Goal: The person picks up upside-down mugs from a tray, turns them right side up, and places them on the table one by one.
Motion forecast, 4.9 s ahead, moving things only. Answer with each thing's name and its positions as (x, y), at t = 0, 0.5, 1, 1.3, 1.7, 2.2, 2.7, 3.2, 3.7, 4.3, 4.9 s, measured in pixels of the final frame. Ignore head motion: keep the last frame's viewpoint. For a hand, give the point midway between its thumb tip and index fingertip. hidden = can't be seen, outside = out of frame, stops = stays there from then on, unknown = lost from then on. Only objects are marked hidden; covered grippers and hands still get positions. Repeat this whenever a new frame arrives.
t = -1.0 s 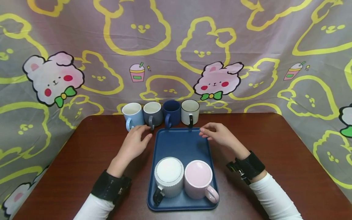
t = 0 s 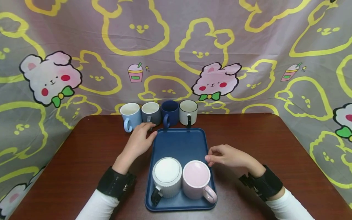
pink mug: (196, 180) (196, 180) (196, 180) (196, 180) (196, 179) (197, 180) (198, 180) (199, 178) (198, 177) (200, 166) (199, 147)
left hand: (149, 128) (154, 126) (160, 125) stops
right hand: (198, 159) (203, 179) (203, 184) (202, 189) (203, 191) (202, 192) (204, 191) (205, 186) (204, 182) (206, 167) (205, 151)

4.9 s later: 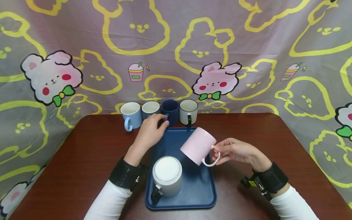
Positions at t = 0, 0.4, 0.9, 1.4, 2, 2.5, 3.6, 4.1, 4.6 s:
pink mug: (199, 146) (196, 135) (195, 124) (197, 114) (199, 103) (199, 96) (200, 90) stops
left hand: (161, 119) (161, 114) (164, 109) (168, 107) (180, 108) (186, 111) (188, 100) (187, 98) (188, 95)
right hand: (205, 151) (201, 141) (201, 130) (201, 121) (200, 111) (200, 107) (196, 106) stops

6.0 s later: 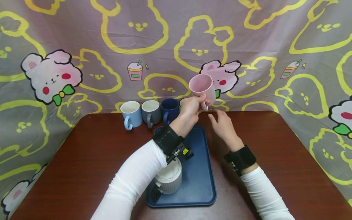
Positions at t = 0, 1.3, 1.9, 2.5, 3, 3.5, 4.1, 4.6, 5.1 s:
pink mug: (202, 90) (210, 98) (211, 101) (209, 105) (207, 107) (207, 109) stops
left hand: (198, 96) (206, 103) (207, 106) (204, 109) (202, 112) (201, 114) (200, 113) (201, 114) (199, 118)
right hand: (203, 112) (212, 125) (216, 124) (218, 126) (218, 126) (221, 127) (227, 129) stops

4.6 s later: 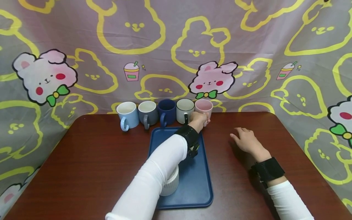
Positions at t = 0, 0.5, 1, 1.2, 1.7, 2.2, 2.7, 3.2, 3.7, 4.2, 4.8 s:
left hand: (198, 115) (196, 119) (192, 117) (191, 117) (187, 115) (178, 116) (166, 122) (156, 129) (149, 136) (148, 147) (145, 161)
right hand: (224, 131) (223, 131) (221, 131) (220, 130) (216, 130) (212, 129) (209, 129) (205, 129) (202, 128) (199, 127) (196, 127)

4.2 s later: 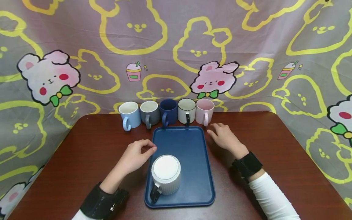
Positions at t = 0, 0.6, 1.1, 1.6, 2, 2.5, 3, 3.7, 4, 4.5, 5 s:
white ribbed mug with black handle: (166, 175) (166, 175) (166, 175) (166, 175) (166, 174) (167, 174) (167, 174) (170, 163) (169, 158) (172, 144) (170, 131)
left hand: (150, 147) (147, 160) (145, 175) (150, 186) (151, 188) (148, 189) (148, 188) (153, 172) (154, 166) (158, 153) (157, 142)
right hand: (201, 127) (197, 126) (195, 126) (193, 127) (189, 128) (185, 129) stops

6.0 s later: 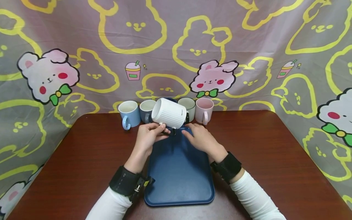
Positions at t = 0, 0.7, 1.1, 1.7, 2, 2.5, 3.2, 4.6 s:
white ribbed mug with black handle: (169, 114) (176, 104) (177, 102) (177, 102) (177, 102) (177, 102) (178, 103) (197, 93)
left hand: (159, 125) (166, 117) (168, 114) (168, 115) (168, 115) (169, 116) (170, 116) (173, 123)
right hand: (176, 128) (173, 122) (174, 118) (176, 118) (176, 116) (177, 115) (180, 116) (197, 107)

